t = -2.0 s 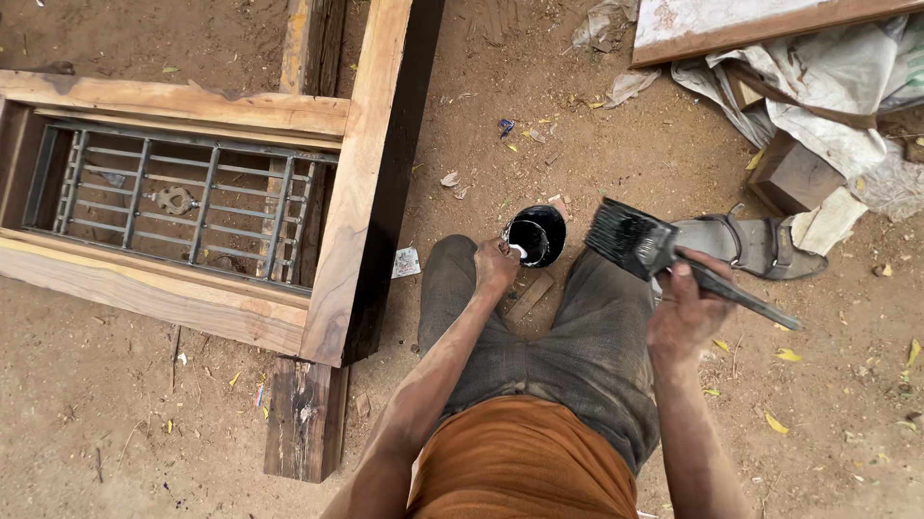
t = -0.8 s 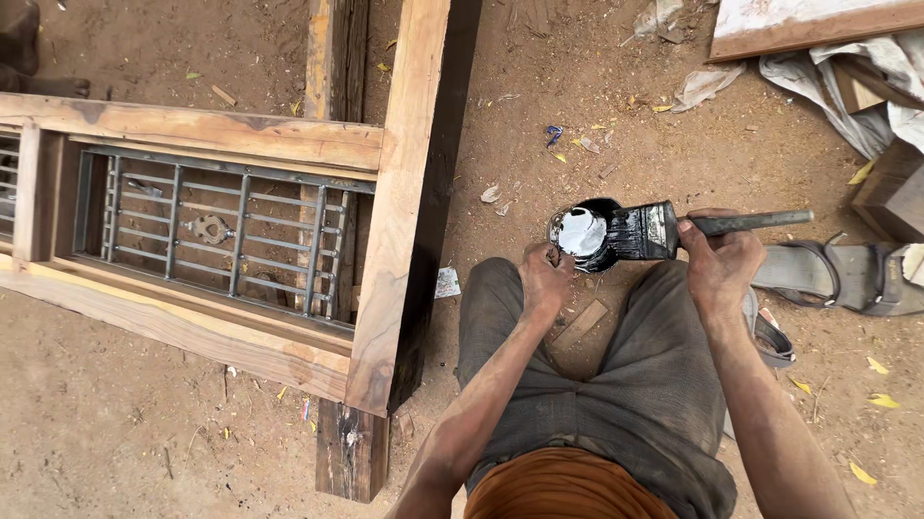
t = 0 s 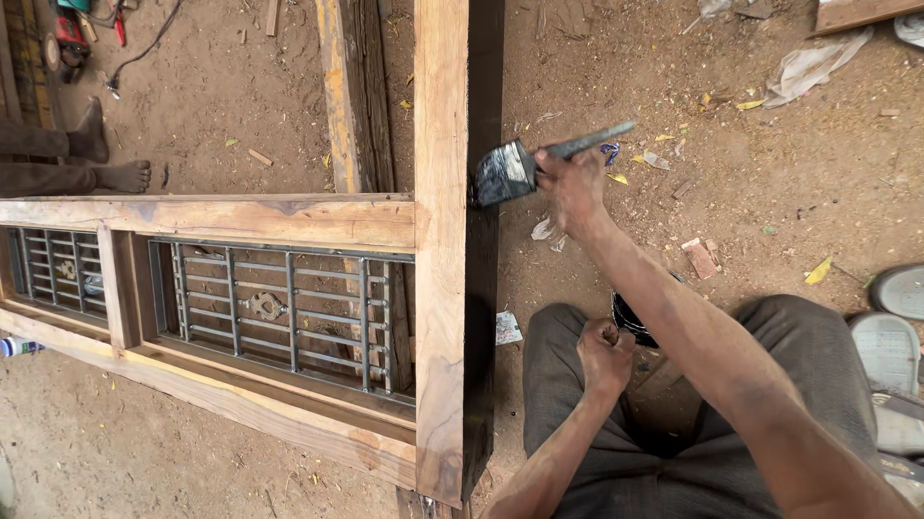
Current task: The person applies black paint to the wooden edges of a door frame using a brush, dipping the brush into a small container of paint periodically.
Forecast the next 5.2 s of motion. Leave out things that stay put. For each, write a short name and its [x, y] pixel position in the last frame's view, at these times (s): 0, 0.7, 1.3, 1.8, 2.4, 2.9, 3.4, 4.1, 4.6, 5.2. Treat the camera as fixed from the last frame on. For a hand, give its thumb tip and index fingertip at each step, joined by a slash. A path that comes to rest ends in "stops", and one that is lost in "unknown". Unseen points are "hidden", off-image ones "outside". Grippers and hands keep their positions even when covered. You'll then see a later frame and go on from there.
wide paintbrush with grey handle: [540, 159] [545, 245] [543, 264] [534, 217] [531, 200] [762, 427] [688, 437] [818, 458] [843, 348] [856, 173]
small can of black paint: [635, 314] [662, 298] [662, 304] [651, 311] [650, 328] [669, 355] [698, 405] [690, 391] [649, 316] outside
left hand: [622, 334]/[610, 344] [636, 328]/[622, 330] [637, 331]/[626, 330] [628, 343]/[618, 334] [624, 363]/[609, 362] [643, 381]/[628, 373] [665, 442]/[658, 445] [653, 431]/[627, 408] [621, 353]/[610, 370] [618, 4]/[608, 3]
right hand: [542, 152]/[546, 147] [545, 228]/[553, 222] [539, 244]/[545, 236] [532, 225]/[536, 216] [528, 209]/[525, 202] [751, 434]/[760, 419] [696, 444]/[675, 429] [802, 458]/[817, 454] [860, 341]/[865, 335] [892, 169]/[878, 162]

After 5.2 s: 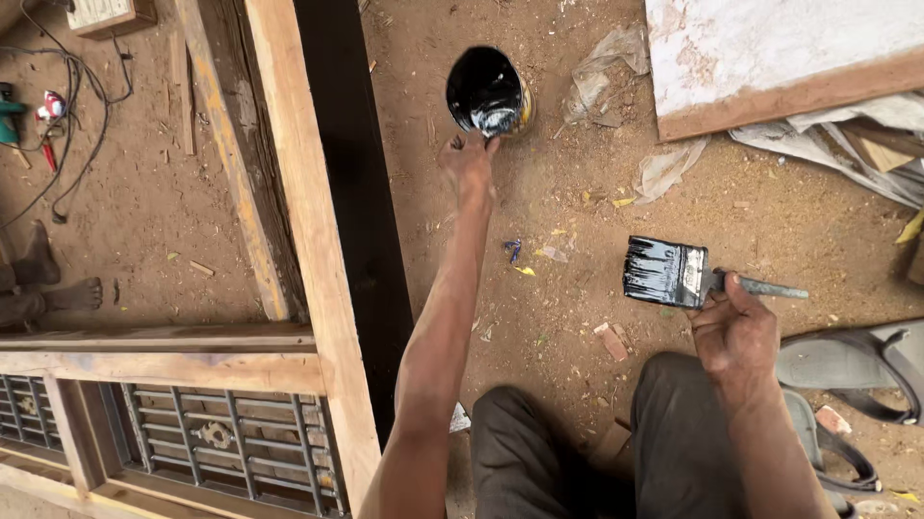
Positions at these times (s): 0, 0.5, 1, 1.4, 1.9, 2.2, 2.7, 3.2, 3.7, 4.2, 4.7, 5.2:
wide paintbrush with grey handle: [707, 280] [731, 286] [721, 204] outside outside outside outside outside outside outside outside outside
small can of black paint: [488, 94] outside outside stops
left hand: [477, 136]/[470, 132] outside outside outside outside outside outside outside outside outside outside outside
right hand: [736, 276]/[722, 271] [760, 285]/[751, 282] [747, 194]/[734, 187] outside outside outside outside outside outside outside outside outside

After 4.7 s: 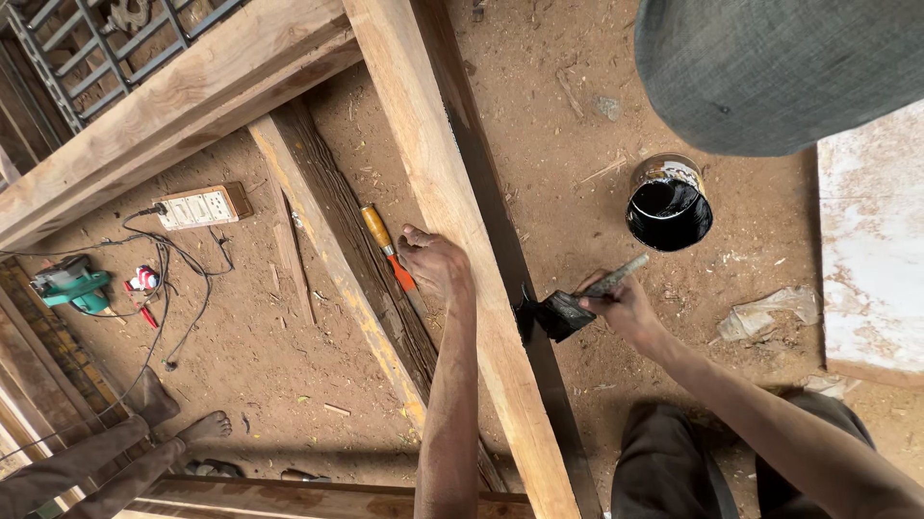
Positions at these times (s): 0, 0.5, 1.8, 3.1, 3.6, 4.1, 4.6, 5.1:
wide paintbrush with grey handle: [583, 300] [548, 214] [522, 149] [500, 31] outside [528, 88] [546, 153] [489, 26]
right hand: [582, 275]/[582, 266] [553, 210]/[558, 200] [528, 151]/[529, 146] [496, 41]/[505, 35] [493, 8]/[499, 0] [523, 79]/[530, 69] [538, 135]/[545, 122] [483, 25]/[507, 32]

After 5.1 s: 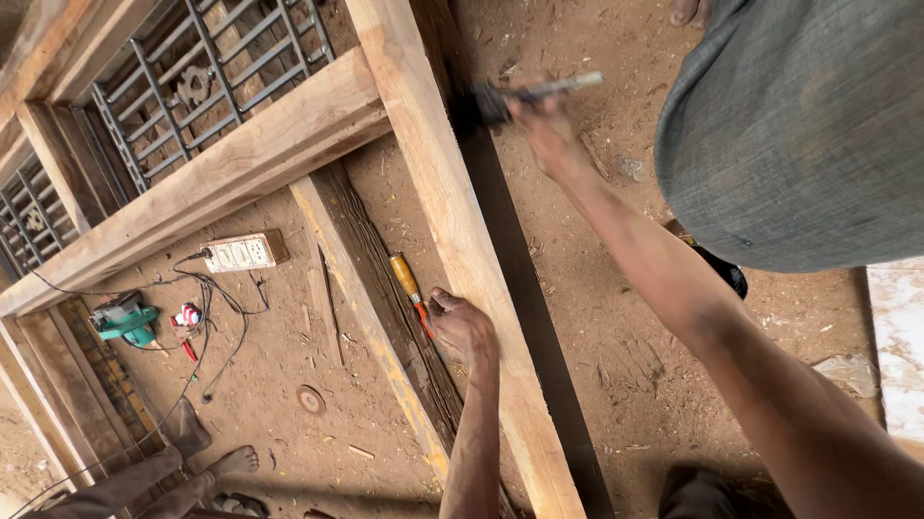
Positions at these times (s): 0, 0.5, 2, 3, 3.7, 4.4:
wide paintbrush with grey handle: [514, 99] [449, 30] [759, 313] [817, 282] [564, 183] [538, 158]
left hand: [437, 291]/[439, 302] [438, 286]/[443, 298] [438, 279]/[438, 289] [439, 281]/[452, 292] [439, 282]/[461, 301] [444, 287]/[461, 311]
right hand: [507, 99]/[531, 105] [484, 28]/[502, 20] [754, 314]/[758, 313] [830, 276]/[832, 276] [572, 166]/[581, 166] [546, 145]/[560, 140]

